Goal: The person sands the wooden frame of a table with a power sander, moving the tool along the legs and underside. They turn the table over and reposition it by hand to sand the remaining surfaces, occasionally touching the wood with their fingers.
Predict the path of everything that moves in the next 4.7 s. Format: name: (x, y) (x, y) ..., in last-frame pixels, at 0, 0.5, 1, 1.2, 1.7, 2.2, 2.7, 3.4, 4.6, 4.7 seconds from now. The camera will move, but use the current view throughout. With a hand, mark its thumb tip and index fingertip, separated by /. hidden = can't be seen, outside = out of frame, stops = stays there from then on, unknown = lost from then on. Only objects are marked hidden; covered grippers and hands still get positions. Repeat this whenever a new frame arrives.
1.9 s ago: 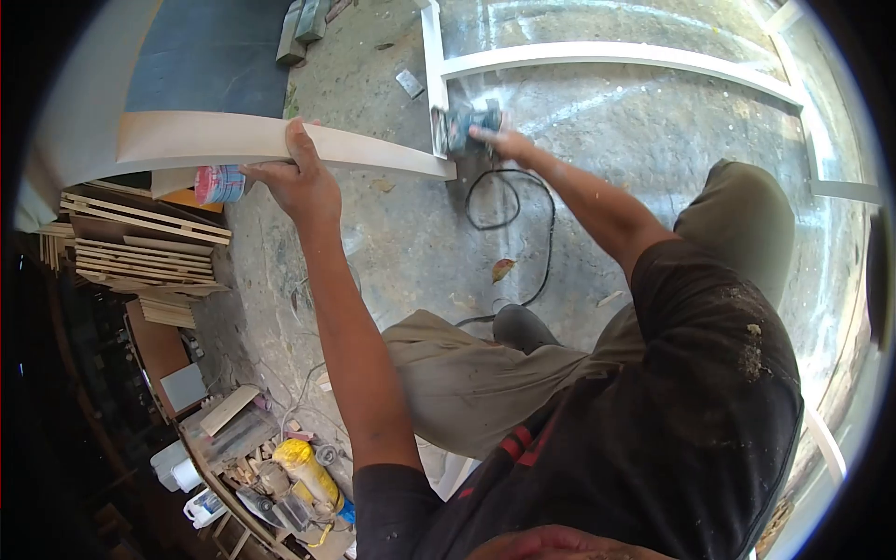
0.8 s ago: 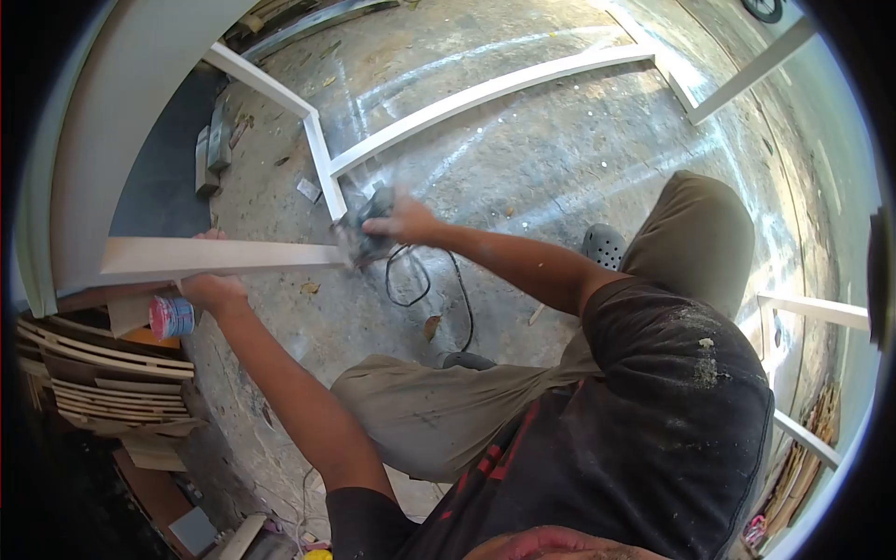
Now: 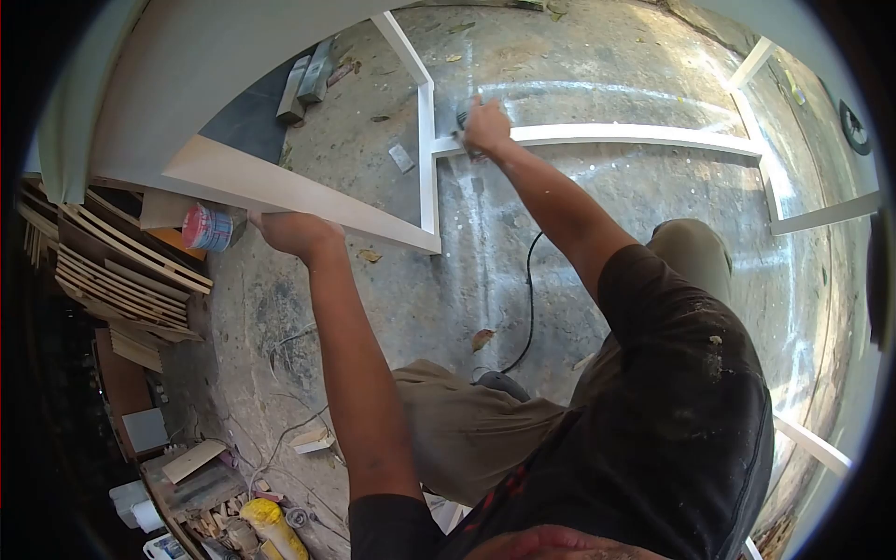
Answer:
teal corded power sander: (472, 129) (529, 111) (724, 133) (752, 140) (745, 150) (836, 216) hidden (108, 284) hidden hidden
left hand: (264, 186)/(262, 187) (271, 183)/(262, 191) (208, 224)/(211, 236) unknown
right hand: (467, 130)/(483, 97) (531, 91)/(545, 94) (728, 130)/(738, 124) (755, 134)/(766, 131) (747, 144)/(758, 134) (833, 239)/(860, 217) unknown

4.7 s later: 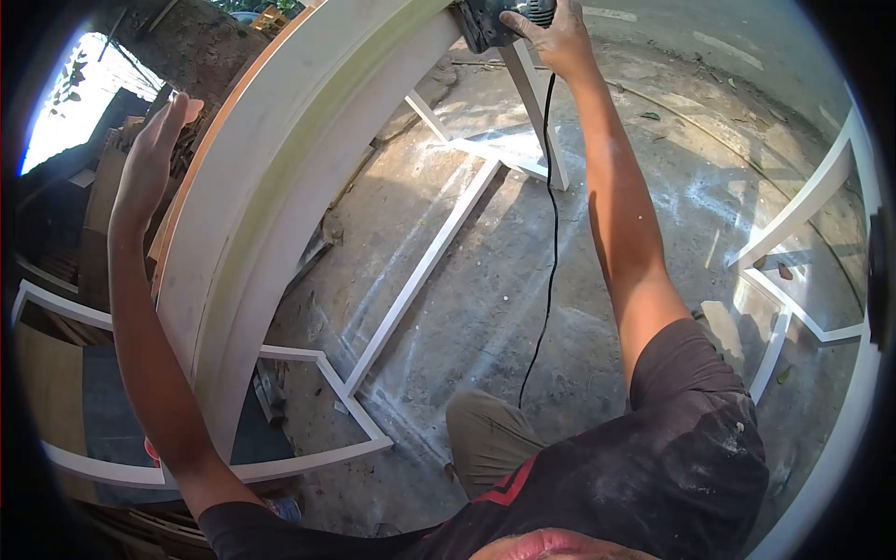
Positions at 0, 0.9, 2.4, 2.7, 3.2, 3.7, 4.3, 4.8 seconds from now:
teal corded power sander: (501, 17) outside (541, 72) (533, 76) (570, 162) (551, 126) (460, 34) (498, 89)
left hand: (186, 100)/(194, 110) (301, 75)/(285, 72) (252, 234)/(204, 208) (215, 214)/(178, 189) (183, 177)/(154, 158) (171, 162)/(146, 150) (170, 158)/(147, 146) (187, 158)/(155, 150)
right hand: (505, 22)/outside (525, 1)/outside (544, 68)/(579, 60) (531, 80)/(568, 69) (567, 158)/(599, 161) (552, 126)/(584, 119) (460, 28)/(493, 5) outside

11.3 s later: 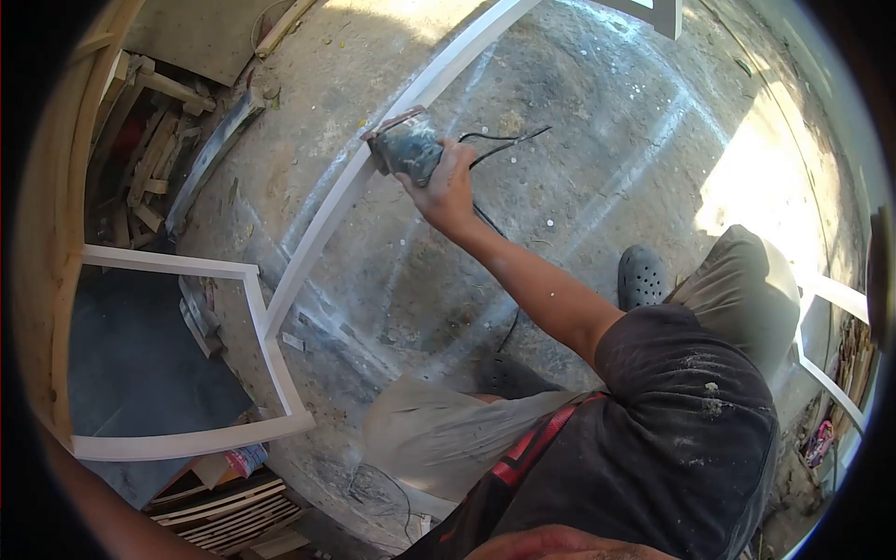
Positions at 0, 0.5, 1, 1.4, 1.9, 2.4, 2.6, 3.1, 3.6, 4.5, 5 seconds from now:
teal corded power sander: hidden hidden (525, 10) (410, 153) (296, 301) (275, 342) (287, 317) (402, 150) (464, 37) (267, 298) (340, 172)

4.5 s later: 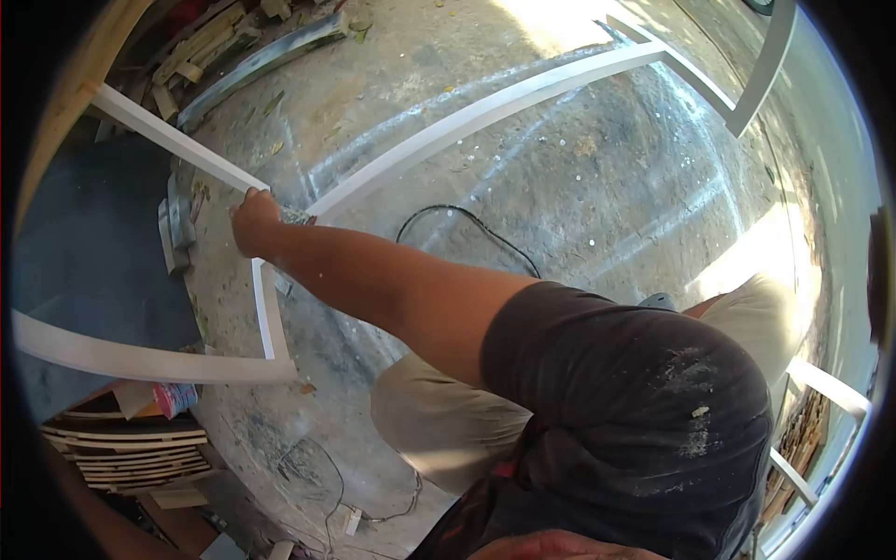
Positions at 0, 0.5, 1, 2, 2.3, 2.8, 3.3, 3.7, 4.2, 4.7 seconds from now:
teal corded power sander: (287, 217) (442, 117) (649, 44) (807, 232) (806, 220) (780, 217) (760, 172) (748, 178) stops
right hand: (246, 234)/(243, 205) (423, 104)/(423, 83) (642, 18)/(653, 11) (808, 240)/(822, 221) (810, 223)/(825, 218) (786, 217)/(798, 213) (768, 174)/(776, 170) (756, 183)/(764, 170) (753, 167)/(763, 158) unknown

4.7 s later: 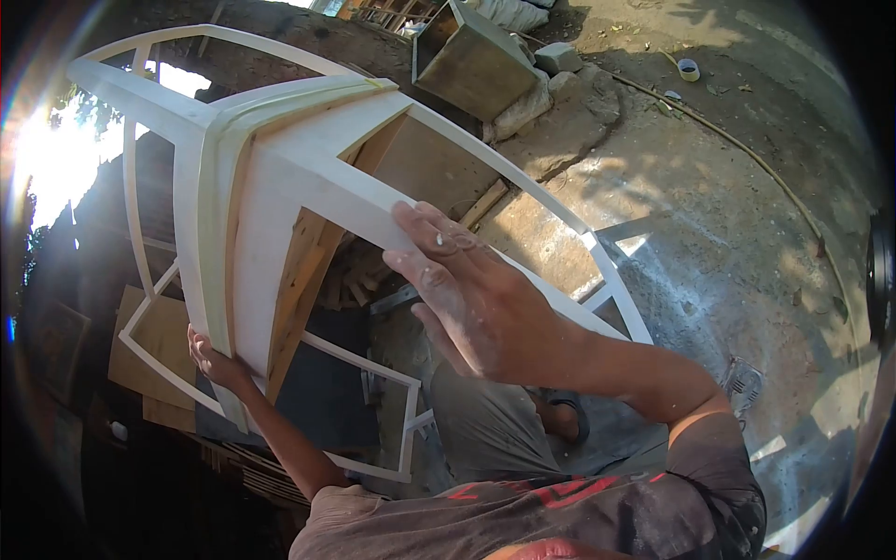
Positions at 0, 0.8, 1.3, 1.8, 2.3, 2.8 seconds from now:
left hand: (197, 338)/(192, 327) (204, 355)/(193, 339) (252, 399)/(213, 403) (292, 466)/(256, 462) (302, 485)/(269, 478) (324, 498)/(289, 490)
right hand: (420, 313)/(401, 238) (623, 371)/(630, 357) (626, 383)/(638, 370) (444, 409)/(491, 351) (355, 480)/(323, 490) (397, 474)/(369, 474)

